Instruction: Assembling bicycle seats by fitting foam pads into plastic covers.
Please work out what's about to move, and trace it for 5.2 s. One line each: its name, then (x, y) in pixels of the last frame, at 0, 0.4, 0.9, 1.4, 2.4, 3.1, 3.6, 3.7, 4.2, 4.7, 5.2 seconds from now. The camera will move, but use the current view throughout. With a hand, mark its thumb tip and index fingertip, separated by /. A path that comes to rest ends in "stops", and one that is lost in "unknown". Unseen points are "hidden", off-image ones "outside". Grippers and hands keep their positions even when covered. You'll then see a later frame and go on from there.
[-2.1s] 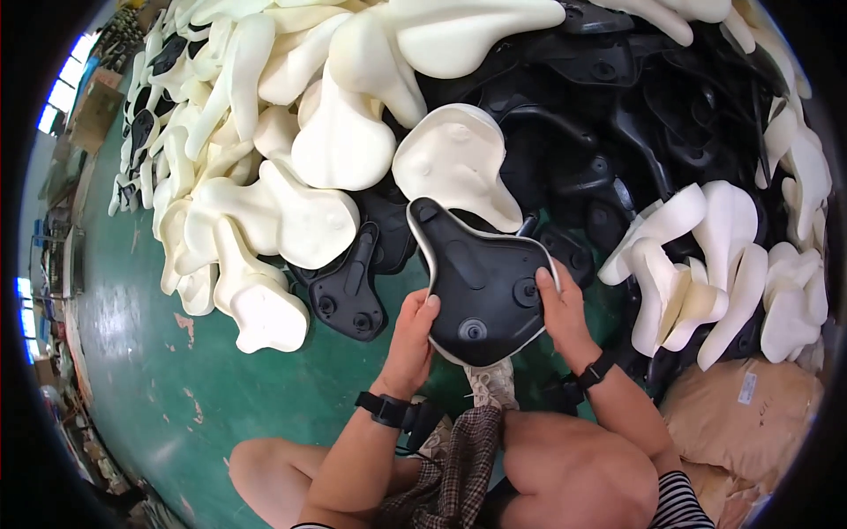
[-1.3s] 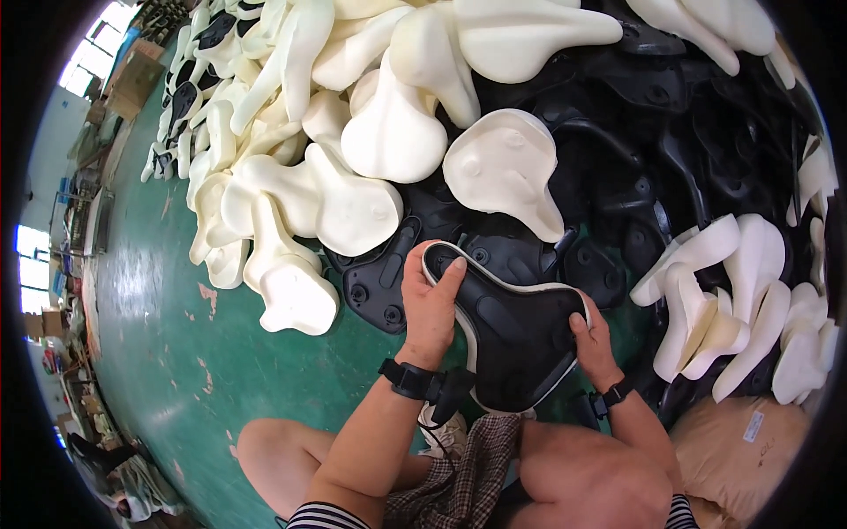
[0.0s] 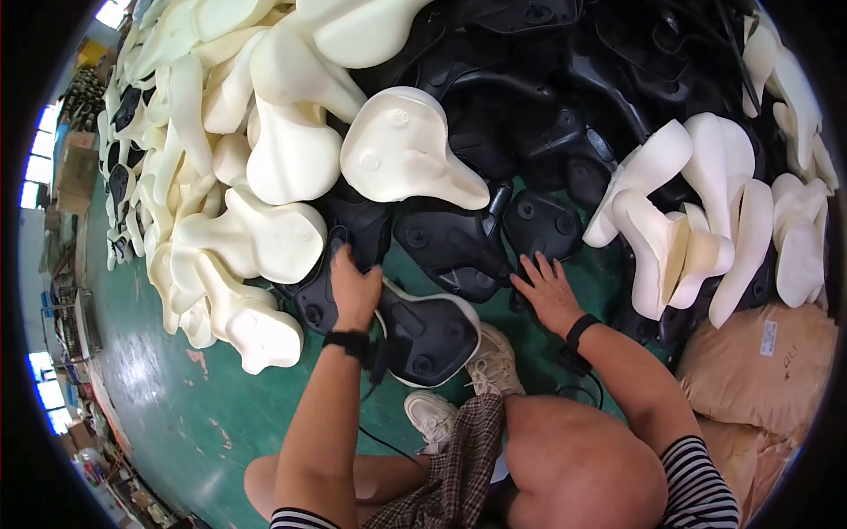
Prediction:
black seat shell with white foam pad: (426, 337) (434, 350) (434, 350) (434, 350) (434, 350) hidden hidden hidden hidden (443, 224) hidden
white foam seat pad: (401, 148) (433, 163) (339, 243) (336, 309) (374, 232) (399, 334) (398, 340) (397, 340) (414, 335) (426, 227) (402, 261)
black plastic seat shell: (443, 238) (445, 236) (454, 231) (465, 244) (430, 262) (423, 328) (423, 335) (423, 334) (444, 307) (439, 298) (440, 294)
left hand: (381, 266)/(362, 248) (405, 126)/(429, 89) (290, 256)/(297, 244) (310, 347)/(297, 321) (350, 275)/(382, 257) (358, 255)/(338, 231) (359, 264)/(349, 248) (359, 263)/(346, 248) (361, 266)/(356, 253) (389, 294)/(423, 287) (378, 285)/(364, 274)
right hand: (536, 293)/(518, 274) (516, 290)/(509, 260) (515, 279)/(510, 262) (479, 263)/(491, 258) (483, 243)/(499, 204) (515, 282)/(503, 253) (509, 294)/(500, 259) (508, 292)/(499, 258) (505, 268)/(499, 248) (506, 262)/(487, 237) (505, 269)/(489, 259)

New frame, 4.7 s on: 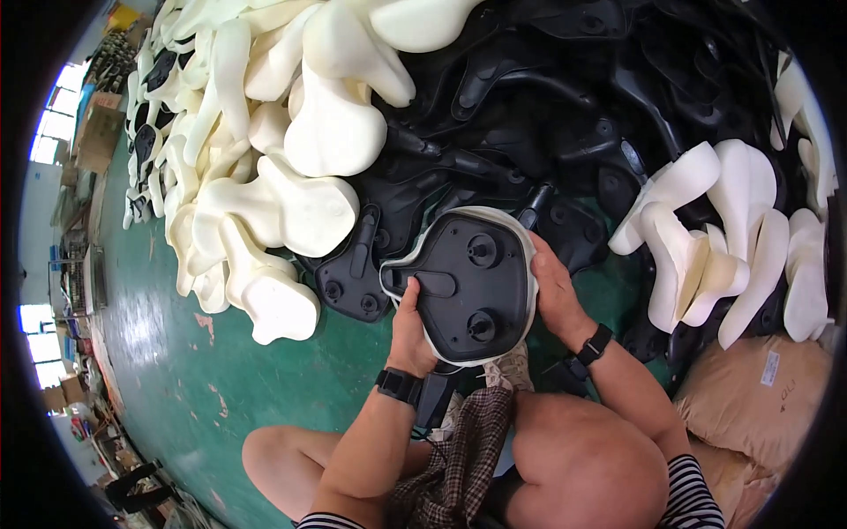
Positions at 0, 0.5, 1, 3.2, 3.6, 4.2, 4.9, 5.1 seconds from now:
white foam seat pad: (457, 214) (428, 245) (434, 269) hidden hidden hidden hidden hidden
black plastic seat shell: (466, 284) (467, 281) (443, 318) (453, 347) (453, 347) hidden hidden hidden
white foam seat pad: (312, 212) (312, 212) (312, 212) (446, 190) (433, 208) (425, 313) (415, 316) (414, 319)
black plastic seat shell: (576, 234) (576, 234) (576, 234) (490, 234) (477, 244) (470, 298) (464, 305) (459, 307)
left hand: (412, 277)/(446, 273) (403, 266)/(389, 254) (376, 270)/(373, 263) (418, 227)/(437, 216) (418, 241)/(434, 226) (378, 223)/(350, 191) (367, 232)/(352, 216) (370, 244)/(354, 224)
right hand: (534, 256)/(516, 230) (529, 264)/(513, 253) (533, 296)/(530, 276) (538, 215)/(536, 201) (527, 218)/(540, 178) (539, 271)/(535, 235) (524, 281)/(518, 242) (518, 281)/(515, 245)

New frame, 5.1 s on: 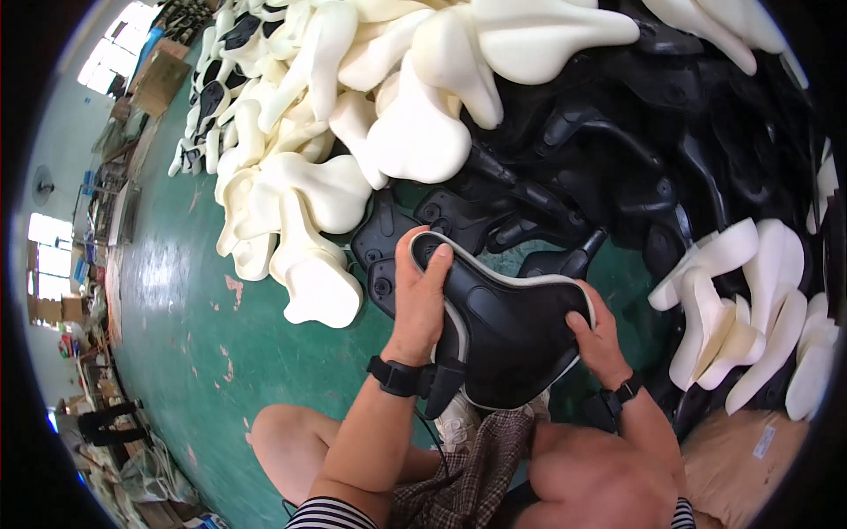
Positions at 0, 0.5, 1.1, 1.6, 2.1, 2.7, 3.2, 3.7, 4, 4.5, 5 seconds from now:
black seat shell with white foam pad: hidden (513, 340) (497, 347) hidden hidden hidden hidden hidden hidden hidden hidden
black plastic seat shell: hidden (503, 349) (483, 337) hidden hidden hidden hidden hidden hidden hidden hidden
white foam seat pad: (461, 331) (478, 334) (464, 311) hidden hidden hidden hidden hidden hidden hidden hidden
black plastic seat shell: (510, 328) (442, 344) (411, 278) hidden hidden hidden hidden hidden hidden hidden hidden
white foam seat pad: (773, 262) (773, 262) (773, 262) (773, 262) (773, 262) (675, 200) (539, 156) stops
white foam seat pad: hidden hidden hidden hidden (758, 341) (696, 296) (487, 215) (447, 169) (562, 325) (479, 316) (509, 303)
white foam seat pad: (699, 324) (699, 324) (699, 324) (699, 324) (699, 324) (607, 309) hidden hidden hidden hidden hidden
black plastic seat shell: hidden hidden hidden hidden hidden (727, 401) (713, 396) (640, 332) (650, 326) (620, 337) (671, 303)
left hand: (446, 251)/(430, 229) (421, 331)/(419, 328) (377, 322)/(401, 332) (289, 224)/(304, 222) (550, 269)/(540, 250) (549, 274)/(555, 251) (328, 229)/(319, 217) (221, 216)/(235, 190) (386, 201)/(395, 174) (435, 301)/(415, 274) (451, 305)/(457, 291)
right hand: (570, 314)/(572, 281) (525, 349)/(528, 322) (510, 337)/(503, 303) (506, 295)/(503, 268) (753, 399)/(761, 395) (647, 349)/(686, 309) (702, 399)/(716, 398) (613, 342)/(652, 333) (647, 346)/(660, 318) (623, 350)/(633, 338) (701, 308)/(702, 287)

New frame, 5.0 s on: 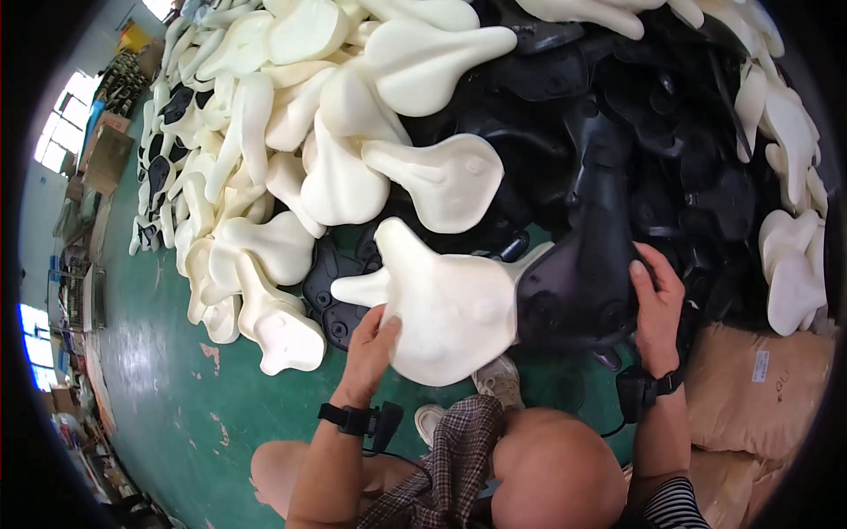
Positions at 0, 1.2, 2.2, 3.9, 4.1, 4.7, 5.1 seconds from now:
white foam seat pad: (443, 311) (403, 277) (354, 393) (364, 376) (364, 376) (364, 376) hidden
white foam seat pad: hidden hidden (462, 323) (460, 228) (456, 230) (407, 264) (430, 352)
black plastic seat shell: (582, 271) (451, 289) (391, 383) (370, 378) (370, 378) (370, 378) hidden
black plastic seat shell: hidden hidden hidden (494, 289) (482, 291) (455, 279) (470, 342)
left hand: (396, 325)/(400, 312) (390, 300)/(399, 285) (330, 330)/(327, 319) (415, 292)/(427, 284) (413, 287)/(432, 278) (398, 287)/(421, 275) (393, 274)/(370, 248)
right hand: (630, 268)/(626, 249) (510, 277)/(503, 272) (493, 351)/(487, 365) (541, 275)/(541, 257) (526, 271)/(526, 256) (516, 266)/(522, 249) (530, 308)/(523, 286)

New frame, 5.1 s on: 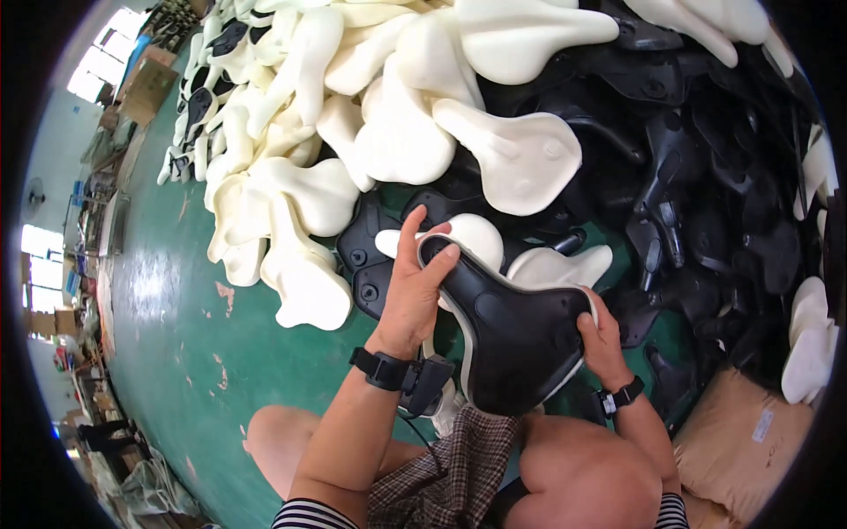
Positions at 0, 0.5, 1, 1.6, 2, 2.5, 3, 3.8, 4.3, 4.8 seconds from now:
white foam seat pad: (467, 337) (458, 335) (470, 304) hidden hidden hidden hidden hidden hidden hidden
white foam seat pad: (556, 268) (556, 268) (556, 268) (555, 286) (567, 277) (570, 216) (518, 231) (464, 326) (394, 369) hidden
white foam seat pad: (466, 241) (466, 241) (466, 241) (466, 241) (466, 241) (466, 241) (466, 241) (466, 241) (466, 241) (488, 246)
black plastic seat shell: (516, 337) (508, 334) (470, 352) (449, 377) (449, 377) (449, 377) (449, 377) (449, 377) hidden hidden
black plastic seat shell: hidden hidden (619, 316) (608, 318) (643, 310) (551, 276) (539, 271) (515, 333) (438, 381) (519, 346)
black plastic seat shell: hidden hidden hidden hidden hidden hidden hidden (561, 272) (561, 272) (590, 289)
left hand: (450, 248)/(427, 214) (442, 250)/(432, 234) (425, 319)/(432, 305) (523, 263)/(519, 236) (526, 285)/(512, 263) (492, 261)/(500, 244) (469, 258)/(491, 251) (458, 251)/(443, 220) (394, 302)/(390, 288) (445, 210)/(428, 212)
right hand: (581, 312)/(576, 287) (571, 314)/(566, 287) (528, 327)/(522, 312) (644, 325)/(652, 324) (675, 327)/(680, 310) (599, 270)/(599, 252) (595, 270)/(592, 254) (582, 323)/(577, 289) (577, 325)/(574, 336) (598, 321)/(598, 313)

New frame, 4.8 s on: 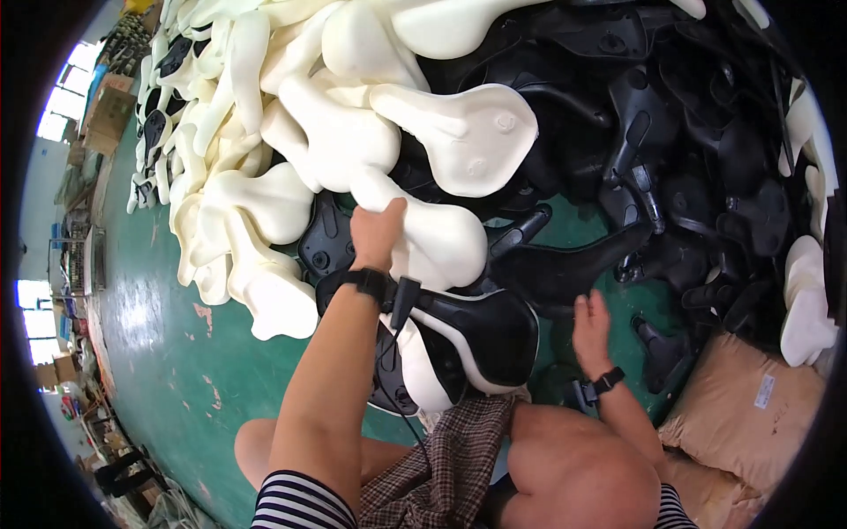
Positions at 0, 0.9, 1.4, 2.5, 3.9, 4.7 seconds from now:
white foam seat pad: (430, 241) (451, 283) (446, 242) (448, 336) (507, 217) (476, 245)
black plastic seat shell: (492, 333) (492, 333) (492, 333) hidden hidden (501, 369)
black plastic seat shell: (556, 271) (510, 291) (501, 271) (503, 326) (497, 296) (504, 288)
left hand: (394, 202)/(379, 206) (446, 254)/(476, 252) (446, 273)/(460, 250) (441, 275)/(419, 225) (403, 273)/(441, 266) (410, 256)/(403, 237)
right hand: (573, 298)/(573, 290) (564, 259)/(560, 247) (560, 258)/(562, 240) (566, 301)/(566, 266) (581, 264)/(555, 222) (585, 252)/(547, 244)

